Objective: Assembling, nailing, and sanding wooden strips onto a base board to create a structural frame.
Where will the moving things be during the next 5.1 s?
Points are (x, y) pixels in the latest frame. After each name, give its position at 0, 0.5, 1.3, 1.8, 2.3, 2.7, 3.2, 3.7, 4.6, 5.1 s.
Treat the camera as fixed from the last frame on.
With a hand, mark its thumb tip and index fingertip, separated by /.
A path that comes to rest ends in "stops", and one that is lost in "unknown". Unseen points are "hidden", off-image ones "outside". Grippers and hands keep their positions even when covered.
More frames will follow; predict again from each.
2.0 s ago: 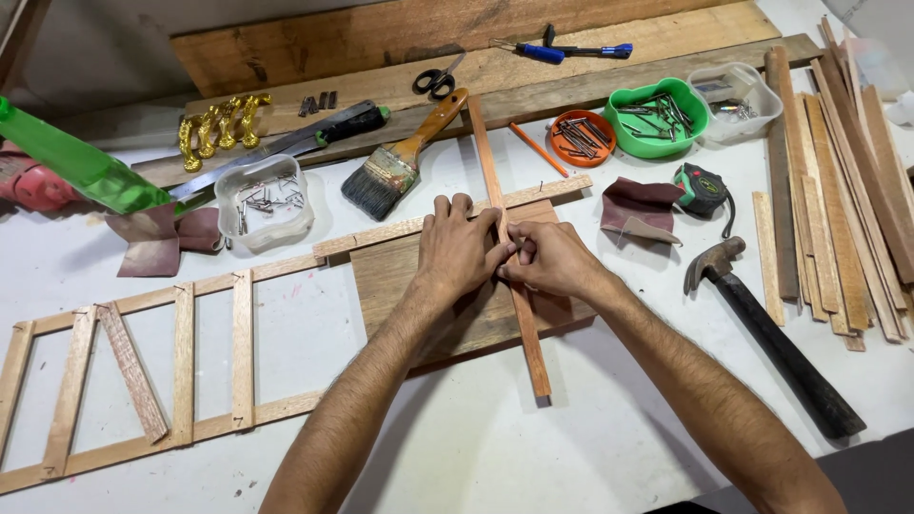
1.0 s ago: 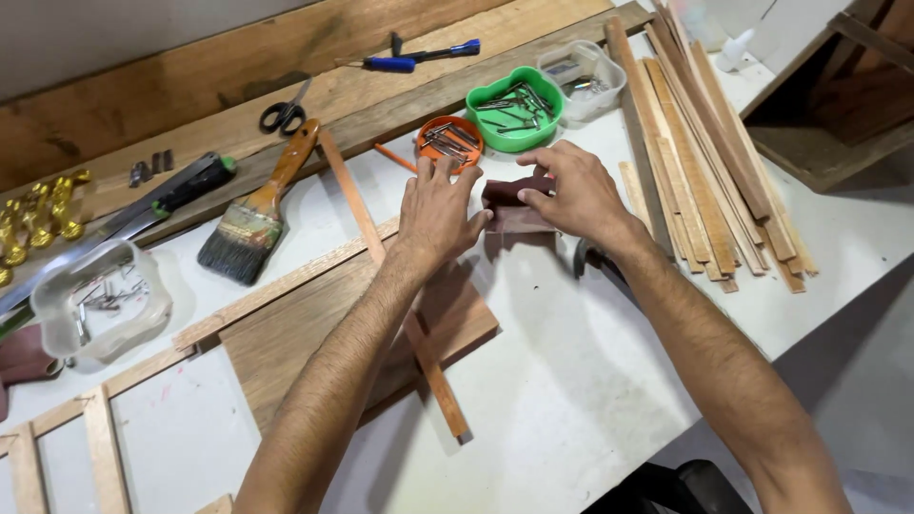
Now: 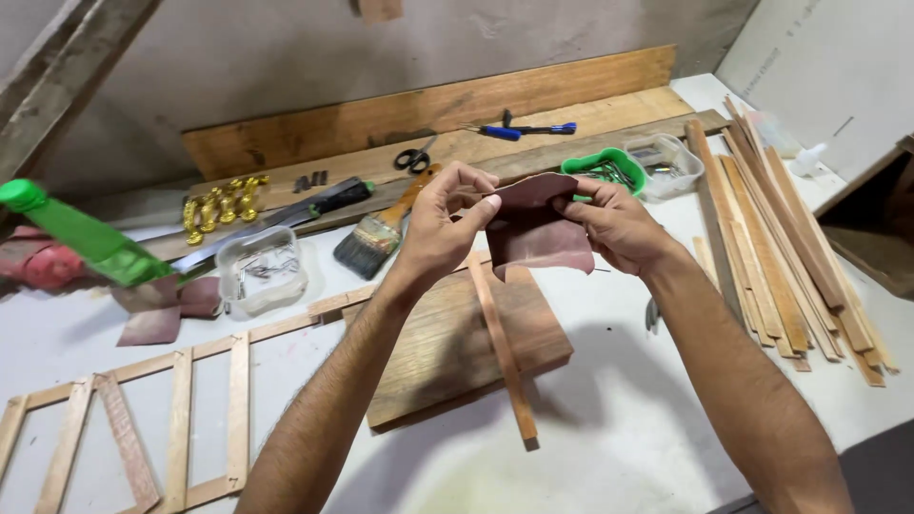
reddish-brown wooden strip: (491, 311) (491, 311) (491, 311) (491, 311) (491, 311) (491, 311) (483, 300) stops
maroon sandpaper with white printed back: (537, 224) (363, 262) (341, 245) (382, 240) (403, 235) (470, 275) (483, 307) (472, 266) (483, 310) (477, 269)
left hand: (496, 202)/(489, 195) (346, 242)/(324, 224) (342, 259)/(325, 225) (368, 254)/(375, 234) (387, 248)/(393, 224) (453, 280)/(465, 269) (477, 339)/(477, 308) (459, 295)/(466, 267) (477, 348)/(482, 315) (463, 299)/(476, 276)
right hand: (558, 205)/(539, 192) (420, 206)/(385, 221) (397, 251)/(369, 239) (414, 238)/(403, 232) (430, 236)/(420, 227) (493, 275)/(483, 264) (505, 333)/(488, 307) (498, 282)/(480, 267) (508, 341)/(497, 314) (506, 288)/(487, 272)

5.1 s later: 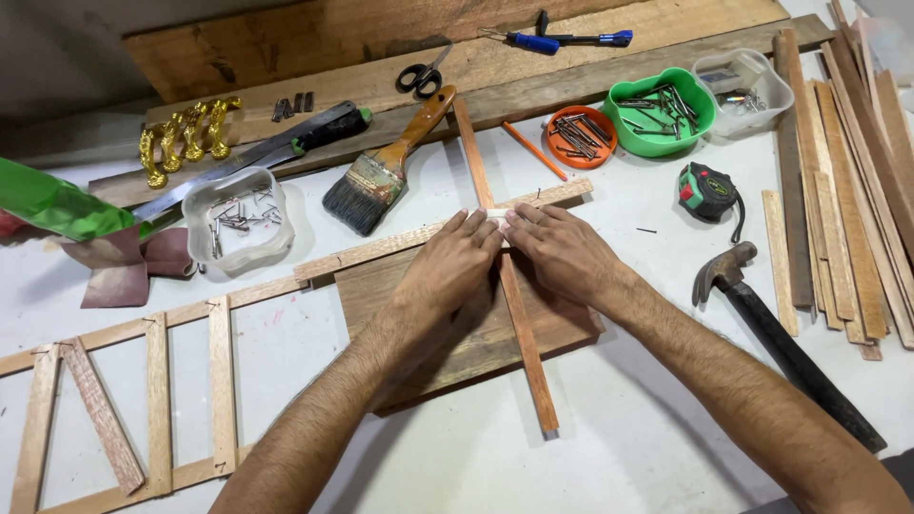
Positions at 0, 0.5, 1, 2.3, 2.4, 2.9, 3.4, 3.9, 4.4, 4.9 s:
reddish-brown wooden strip: (504, 257) (498, 250) (492, 212) (476, 152) (477, 151) (474, 154) (478, 175) (475, 146) (475, 153) (481, 203)
maroon sandpaper with white printed back: (500, 224) (503, 252) (504, 243) (496, 232) (492, 214) (485, 189) (495, 249) (481, 163) (503, 101) (525, 134)
left hand: (480, 256)/(497, 228) (492, 288)/(504, 256) (490, 282)/(499, 248) (478, 263)/(492, 235) (472, 244)/(489, 217) (467, 220)/(477, 189) (481, 286)/(493, 255) (463, 196)/(471, 171) (472, 151)/(452, 144) (490, 197)/(464, 186)
right hand: (534, 244)/(511, 222) (540, 280)/(520, 255) (536, 281)/(514, 245) (529, 249)/(504, 232) (522, 228)/(500, 215) (520, 203)/(491, 186) (528, 270)/(505, 245) (514, 184)/(489, 164) (545, 135)/(526, 109) (573, 170)/(549, 142)

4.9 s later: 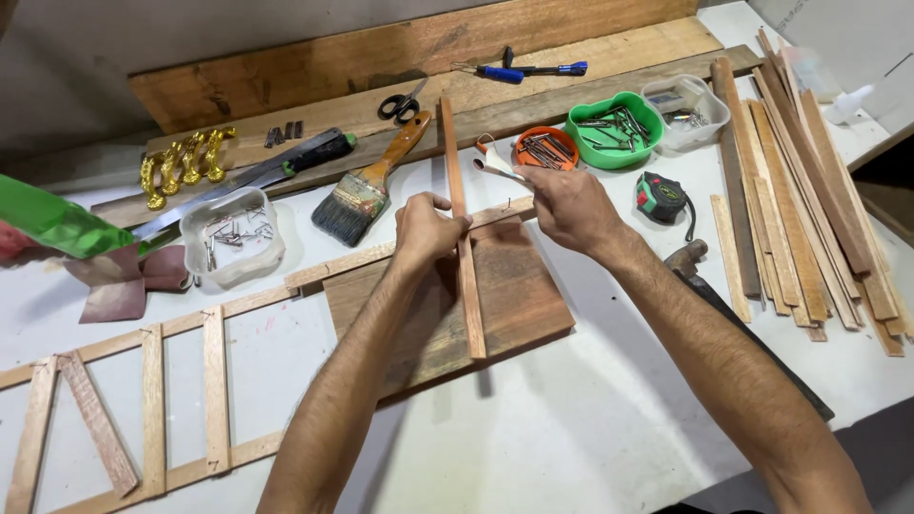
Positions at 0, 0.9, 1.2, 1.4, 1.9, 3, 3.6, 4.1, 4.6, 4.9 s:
reddish-brown wooden strip: (461, 226) (479, 287) (478, 275) (478, 270) (477, 272) (477, 274) (473, 264) (473, 274) (473, 271) (473, 263)
maroon sandpaper with white printed back: (496, 161) (464, 261) (462, 247) (460, 226) (461, 230) (454, 220) (469, 270) (464, 243) (453, 206) (460, 233)
left hand: (468, 220)/(445, 211) (460, 286)/(446, 250) (459, 276)/(454, 237) (456, 254)/(454, 221) (443, 251)/(452, 221) (439, 245)/(446, 221) (449, 295)/(462, 264) (442, 266)/(453, 240) (435, 228)/(446, 202) (442, 253)/(455, 227)
right hand: (540, 191)/(517, 168) (494, 277)/(471, 255) (494, 256)/(468, 240) (486, 236)/(465, 222) (490, 241)/(465, 224) (510, 229)/(460, 217) (499, 288)/(471, 267) (499, 258)/(465, 239) (479, 233)/(455, 207) (494, 253)/(466, 229)

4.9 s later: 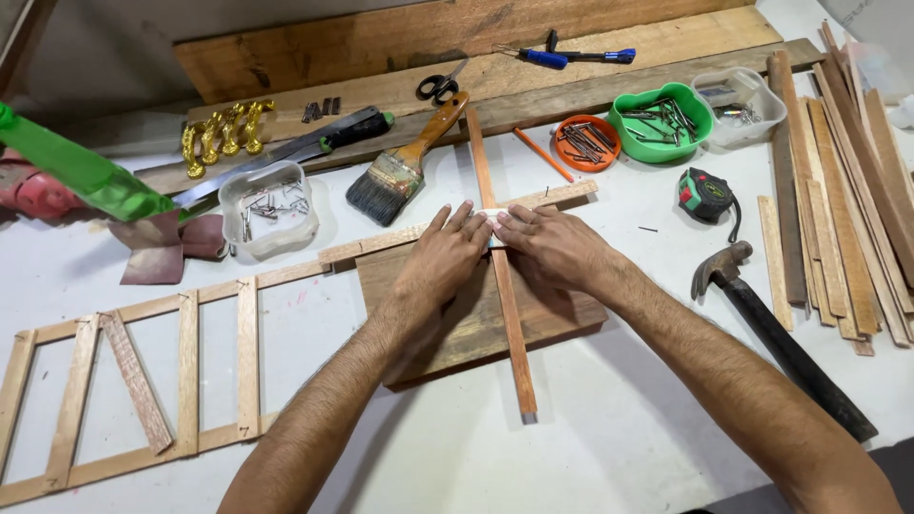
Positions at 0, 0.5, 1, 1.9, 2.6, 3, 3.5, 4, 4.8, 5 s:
reddish-brown wooden strip: (501, 258) (498, 259) (504, 271) (500, 256) (495, 259) (495, 259) (495, 259) (498, 255) (491, 179) (472, 190)
maroon sandpaper with white printed back: (493, 227) (499, 267) (487, 190) (515, 284) (640, 222) (627, 234) (620, 217) (637, 214) stops
left hand: (471, 246)/(485, 220) (480, 298)/(491, 265) (463, 210)/(478, 188) (496, 304)/(493, 287) (632, 205)/(612, 210) (599, 207)/(601, 204) (605, 200)/(589, 188) (464, 211)/(461, 199) (474, 151)/(471, 148) (405, 134)/(407, 132)
right hand: (526, 250)/(498, 223) (525, 303)/(504, 267) (514, 212)/(490, 186) (540, 302)/(525, 294) (667, 210)/(655, 202) (655, 213)/(657, 209) (644, 202)/(652, 193) (490, 248)/(522, 253) (530, 203)/(515, 227) (525, 209)/(502, 231)

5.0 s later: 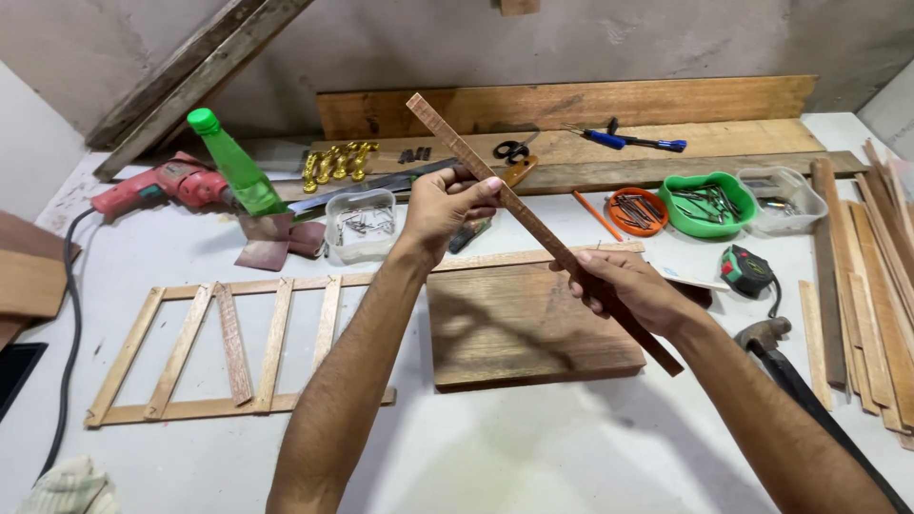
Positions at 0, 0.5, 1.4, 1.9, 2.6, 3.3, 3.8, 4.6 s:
reddish-brown wooden strip: (540, 231) (398, 234) (194, 382) (207, 376) (240, 286) (266, 283) (282, 270) (282, 270)
left hand: (494, 181)/(493, 181) (297, 189)/(295, 179) (19, 422)/outside (58, 408)/outside (171, 287)/(94, 278) (195, 265)/(143, 260) (188, 248)/(154, 228) (493, 203)/(479, 175)
right hand: (581, 255)/(557, 272) (428, 271)/(415, 261) (118, 429)/(104, 412) (145, 413)/(131, 394) (241, 292)/(236, 282) (257, 264)/(244, 251) (293, 220)/(278, 209) (576, 217)/(573, 187)

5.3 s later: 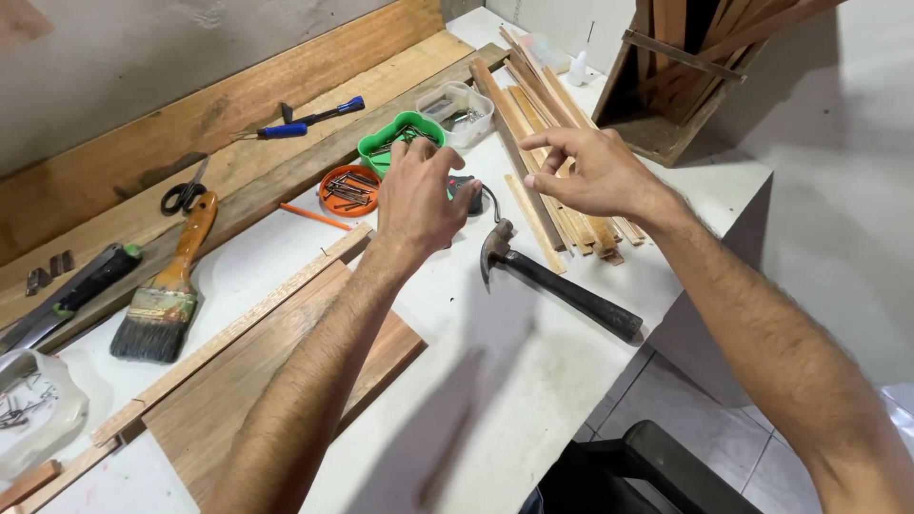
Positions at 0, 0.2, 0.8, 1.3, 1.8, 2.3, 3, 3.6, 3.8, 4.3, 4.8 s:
thin pale wooden strip: hidden hidden hidden hidden hidden hidden (564, 139) (554, 132) (555, 132) (531, 116) (355, 182)
left hand: (478, 187)/(457, 166) (492, 189)/(471, 171) (542, 222)/(540, 190) (551, 236)/(551, 189) (553, 233)/(544, 166) (552, 245)/(537, 195) (571, 239)/(538, 189) (564, 247)/(538, 191) (565, 247)/(538, 191) (545, 196)/(520, 143) (410, 201)/(399, 182)
right hand: (532, 183)/(524, 149) (542, 179)/(536, 147) (580, 206)/(592, 194) (590, 223)/(600, 196) (582, 205)/(602, 184) (578, 232)/(579, 206) (577, 215)/(591, 193) (614, 205)/(596, 195) (612, 200)/(610, 203) (595, 201)/(600, 186) (494, 217)/(496, 210)

